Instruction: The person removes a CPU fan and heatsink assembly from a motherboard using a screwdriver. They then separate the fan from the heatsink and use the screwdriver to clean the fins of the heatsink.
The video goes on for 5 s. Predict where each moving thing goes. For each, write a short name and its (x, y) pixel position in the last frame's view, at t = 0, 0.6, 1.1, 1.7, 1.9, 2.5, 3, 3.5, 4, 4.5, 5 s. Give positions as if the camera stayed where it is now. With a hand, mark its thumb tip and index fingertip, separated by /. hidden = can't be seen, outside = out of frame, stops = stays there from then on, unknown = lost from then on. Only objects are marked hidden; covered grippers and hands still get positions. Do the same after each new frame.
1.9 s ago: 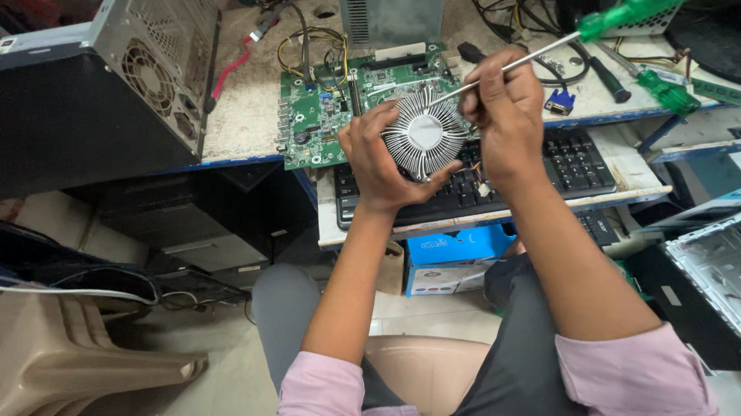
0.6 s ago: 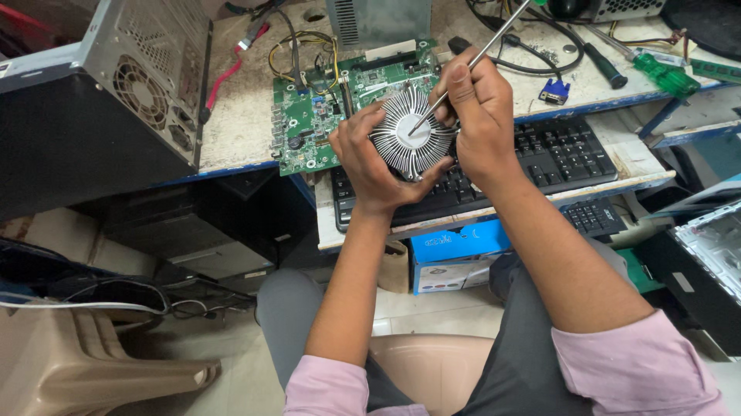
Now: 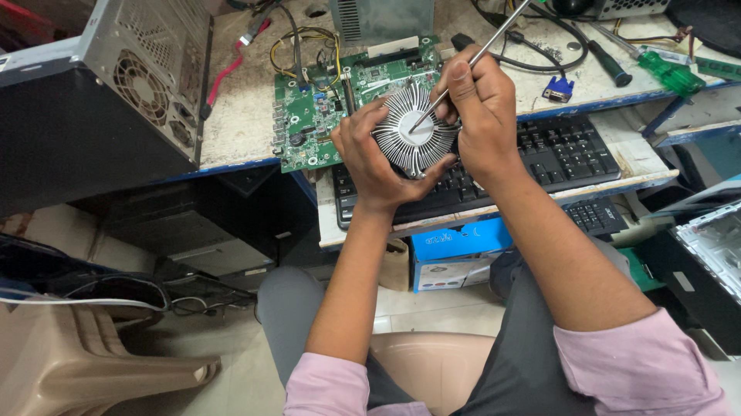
long green-handled screwdriver: (516, 13) (508, 16) (506, 24) (505, 25) (506, 23) (508, 23) (504, 26) (502, 30) (507, 31) (497, 34) (484, 48)

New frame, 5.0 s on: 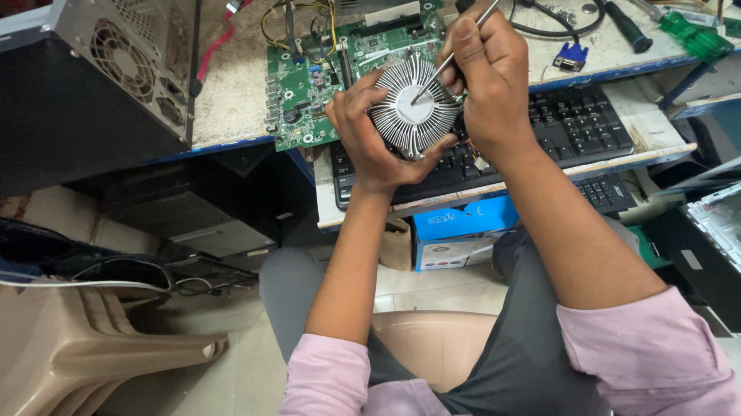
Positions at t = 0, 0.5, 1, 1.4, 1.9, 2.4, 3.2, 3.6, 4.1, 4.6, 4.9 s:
long green-handled screwdriver: (494, 5) (486, 16) outside (550, 77) outside outside outside outside outside stops
right hand: (467, 23)/(455, 55) (468, 23)/(456, 59) (471, 22)/(478, 32) (464, 49)/(470, 29) (464, 38)/(455, 57) (468, 30)/(457, 52) stops

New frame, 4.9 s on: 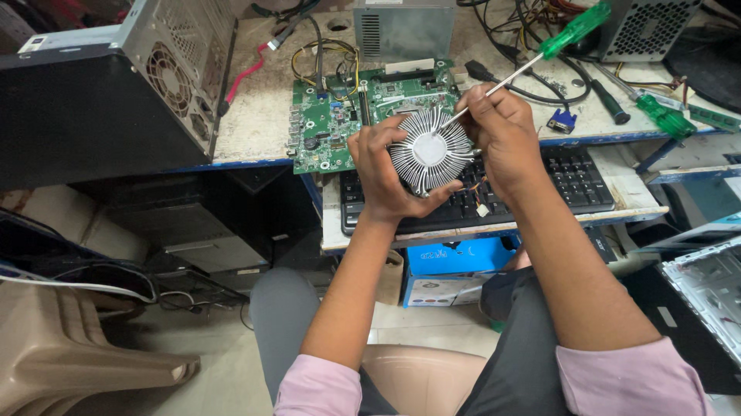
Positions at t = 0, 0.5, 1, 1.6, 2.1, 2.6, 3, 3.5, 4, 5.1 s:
round finned heatsink with fan: (430, 149) (430, 150) (431, 149) (432, 150) (433, 151) (434, 151) (434, 150) (431, 149) (432, 149) (445, 120)
long green-handled screwdriver: (526, 67) (524, 66) (520, 55) (520, 49) (519, 47) (518, 48) (524, 62) (525, 52) (521, 45) (544, 80)
left hand: (463, 185)/(402, 134) (463, 183)/(403, 135) (464, 182)/(404, 134) (466, 183)/(406, 135) (466, 184)/(407, 134) (467, 186)/(407, 135) (467, 186)/(407, 135) (467, 185)/(406, 134) (466, 184)/(405, 134) (466, 170)/(402, 123)
right hand: (477, 89)/(466, 108) (477, 88)/(465, 109) (481, 84)/(467, 110) (481, 84)/(466, 110) (480, 84)/(465, 111) (479, 85)/(463, 112) (480, 84)/(463, 111) (484, 81)/(465, 112) (482, 82)/(464, 115) (476, 88)/(453, 98)

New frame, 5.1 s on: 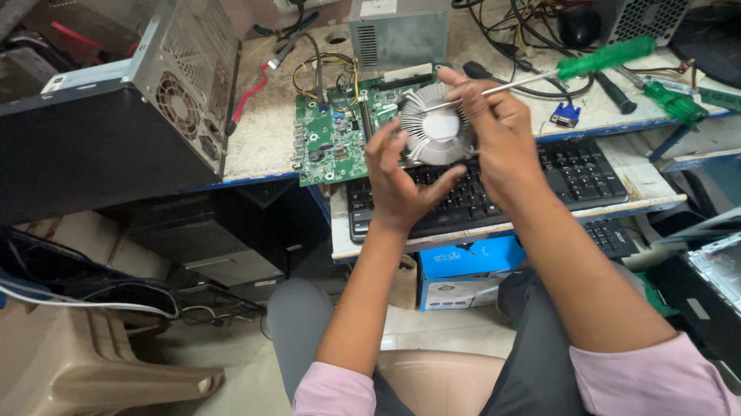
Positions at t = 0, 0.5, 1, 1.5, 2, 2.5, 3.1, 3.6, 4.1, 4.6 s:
round finned heatsink with fan: (440, 124) (429, 151) stops
long green-handled screwdriver: (535, 79) (525, 68) (528, 57) (531, 55) (524, 53) (519, 57) (520, 55) (519, 48) (516, 64) (523, 64)
right hand: (468, 91)/(447, 102) (469, 93)/(448, 113) (472, 86)/(456, 110) (476, 86)/(456, 110) (475, 87)/(459, 113) (476, 87)/(459, 114) (481, 86)/(464, 116) (477, 85)/(461, 115) (466, 93)/(452, 113) (468, 92)/(453, 113)

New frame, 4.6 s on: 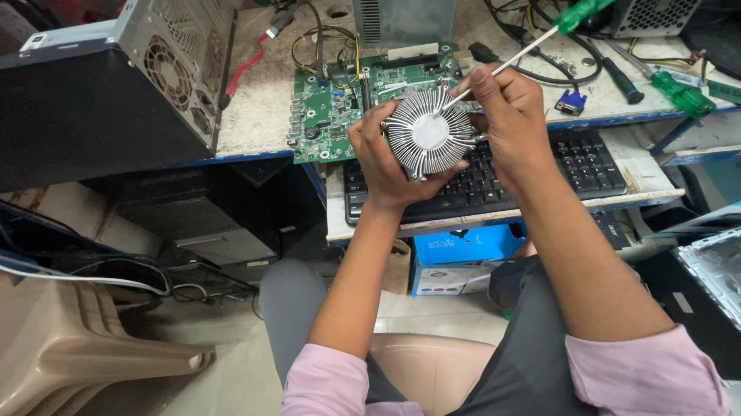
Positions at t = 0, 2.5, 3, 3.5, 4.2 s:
long green-handled screwdriver: (538, 40) hidden (523, 35) (546, 39) (542, 42)
left hand: (469, 166)/(391, 107) (453, 156)/(389, 109) (462, 157)/(387, 101) (480, 152)/(405, 98) (472, 159)/(394, 101)

